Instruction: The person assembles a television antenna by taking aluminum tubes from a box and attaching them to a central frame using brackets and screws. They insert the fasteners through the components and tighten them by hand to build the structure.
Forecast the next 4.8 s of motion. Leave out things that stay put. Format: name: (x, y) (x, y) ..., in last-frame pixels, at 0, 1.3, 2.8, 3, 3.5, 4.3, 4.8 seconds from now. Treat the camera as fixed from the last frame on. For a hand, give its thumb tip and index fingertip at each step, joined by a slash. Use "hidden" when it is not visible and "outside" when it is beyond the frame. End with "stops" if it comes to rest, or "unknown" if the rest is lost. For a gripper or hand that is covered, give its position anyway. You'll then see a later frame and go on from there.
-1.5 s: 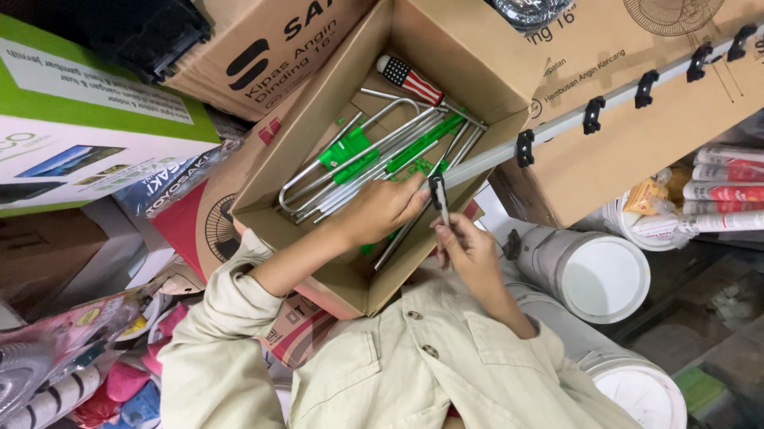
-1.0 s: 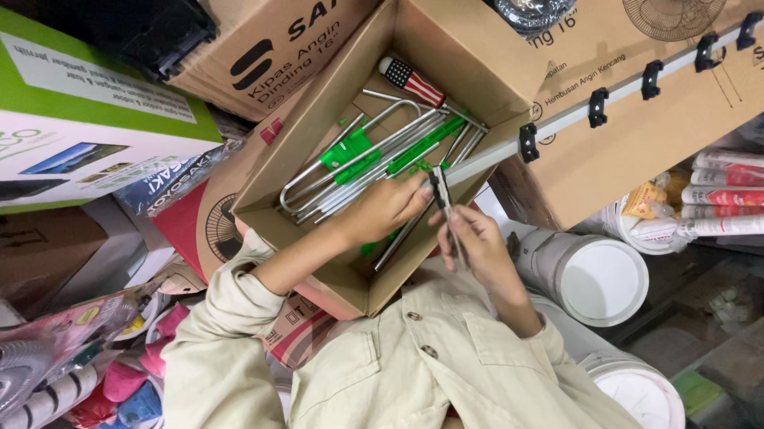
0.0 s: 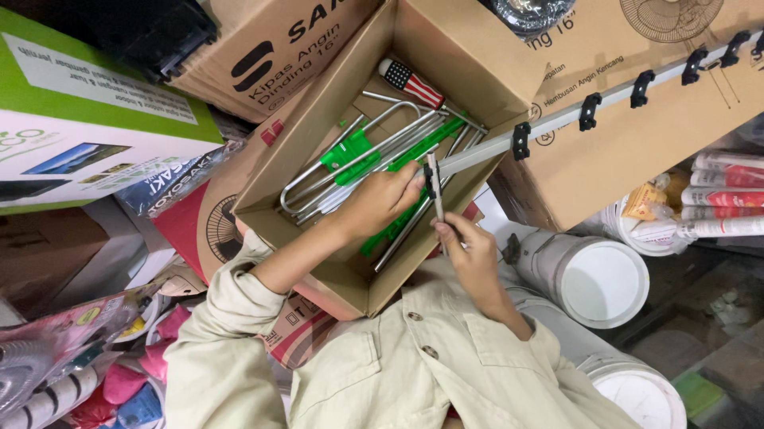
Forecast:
short aluminum tube: (438, 201) (437, 192) (440, 185) (439, 180) (438, 179) (433, 169) (434, 167)
right hand: (437, 227)/(435, 223) (437, 221)/(433, 216) (445, 214)/(430, 213) (429, 225)/(430, 213) (441, 213)/(426, 216) (435, 222)/(431, 202) (437, 211)/(425, 206)

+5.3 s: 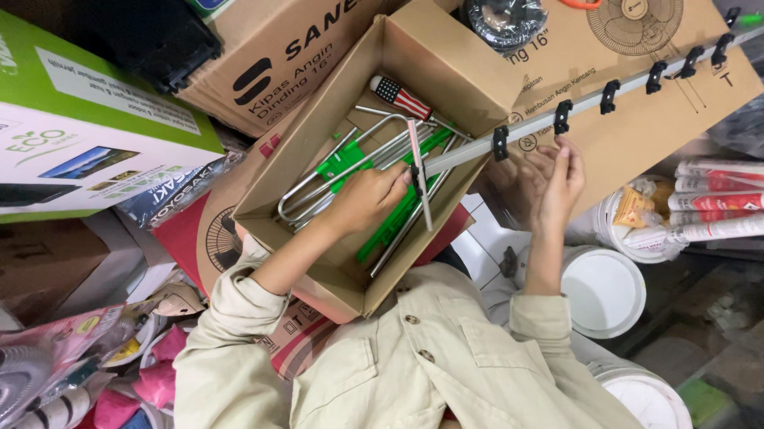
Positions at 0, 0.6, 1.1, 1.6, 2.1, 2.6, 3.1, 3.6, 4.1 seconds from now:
aluminum antenna frame with black clips and green joint: (573, 110) (584, 103) (586, 100) (598, 89) (614, 75) (627, 61) (594, 68) (509, 91) (465, 105)
short aluminum tube: (420, 175) (427, 172) (413, 159) (426, 131) (429, 163) (454, 145) (406, 160) (288, 188) (199, 182)
left hand: (409, 179)/(402, 181) (419, 173)/(405, 172) (525, 155)/(532, 98) (541, 123)/(536, 102) (616, 102)/(624, 39) (620, 91)/(622, 50) (573, 109)/(580, 61) (488, 133)/(481, 85) (509, 107)/(493, 97)
right hand: (567, 150)/(559, 140) (555, 109)/(564, 101) (547, 104)/(561, 90) (679, 91)/(663, 93) (675, 38)/(670, 39) (701, 22)/(703, 13) (677, 32)/(684, 18) (575, 67)/(584, 53) (536, 101)/(543, 81)

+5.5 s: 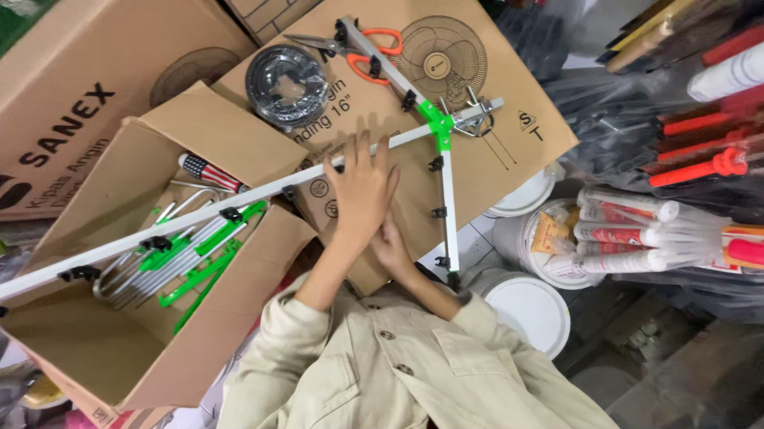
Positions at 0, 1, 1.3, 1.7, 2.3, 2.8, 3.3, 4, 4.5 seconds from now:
aluminum antenna frame with black clips and green joint: (292, 180) (314, 177) (317, 186) (330, 196) (312, 192) (315, 204) (304, 214) (300, 222) (292, 225)
left hand: (395, 168)/(379, 136) (431, 145)/(404, 151) (430, 151)/(405, 163) (442, 143)/(424, 151) (457, 141)/(448, 146) (459, 147)/(448, 152) (413, 152)/(393, 170) (388, 164)/(365, 179) (386, 166)/(366, 167)
right hand: (365, 227)/(374, 195) (475, 109)/(475, 105) (476, 116)/(475, 115) (476, 109)/(486, 106) (488, 103)/(501, 102) (480, 109)/(490, 108) (436, 109)/(449, 107) (416, 119)/(426, 117) (405, 117)/(413, 103)

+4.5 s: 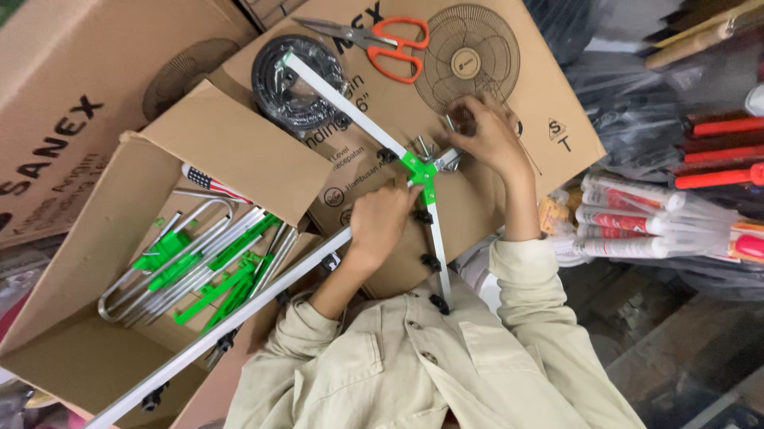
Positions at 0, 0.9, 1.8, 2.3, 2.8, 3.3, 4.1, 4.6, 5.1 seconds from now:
right hand: (444, 135)/(451, 116) (420, 159)/(428, 140) (442, 124)/(444, 119) (435, 116)/(439, 111) (440, 140)/(441, 126) (445, 166)/(439, 138) (449, 162)/(441, 140) (448, 175)/(456, 162) (444, 173)/(452, 162)

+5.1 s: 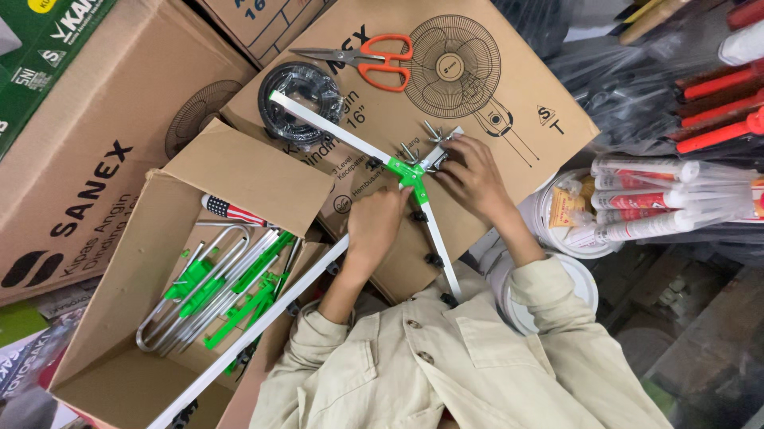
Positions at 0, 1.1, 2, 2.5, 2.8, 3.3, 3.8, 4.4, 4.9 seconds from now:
aluminum antenna frame with black clips and green joint: (326, 259) (322, 258) (324, 238) (325, 240) (325, 241) (323, 246) stops
left hand: (411, 190)/(391, 192) (409, 190)/(391, 194) (407, 186)/(399, 172) (405, 185)/(398, 168) (407, 186)/(394, 179) stops
right hand: (438, 177)/(444, 165) (438, 179)/(443, 170) (468, 153)/(475, 144) (459, 157)/(466, 149) (456, 160)/(463, 149) (437, 170)/(435, 159) (427, 158)/(428, 144) (423, 154)/(423, 142) (441, 180)/(437, 173)

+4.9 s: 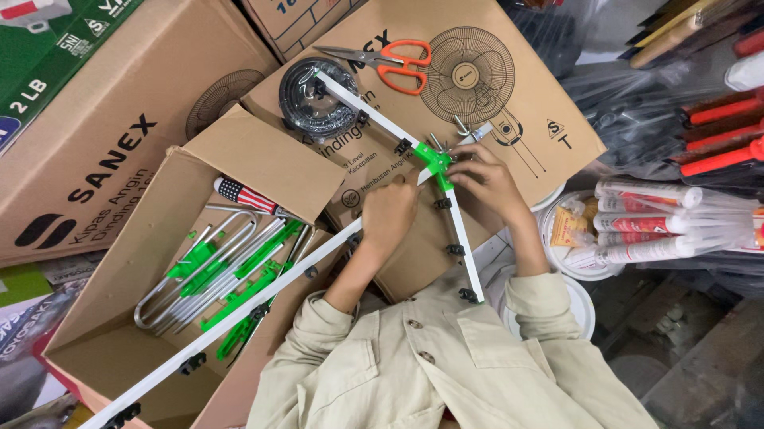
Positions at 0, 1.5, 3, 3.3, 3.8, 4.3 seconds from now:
aluminum antenna frame with black clips and green joint: (334, 242) (336, 243) (338, 241) (340, 238) (348, 233) (350, 232)
right hand: (455, 180)/(451, 174) (447, 164)/(444, 154) (470, 166)/(483, 125) (483, 162)/(488, 127) (493, 152)/(496, 119) (484, 156)/(484, 133)

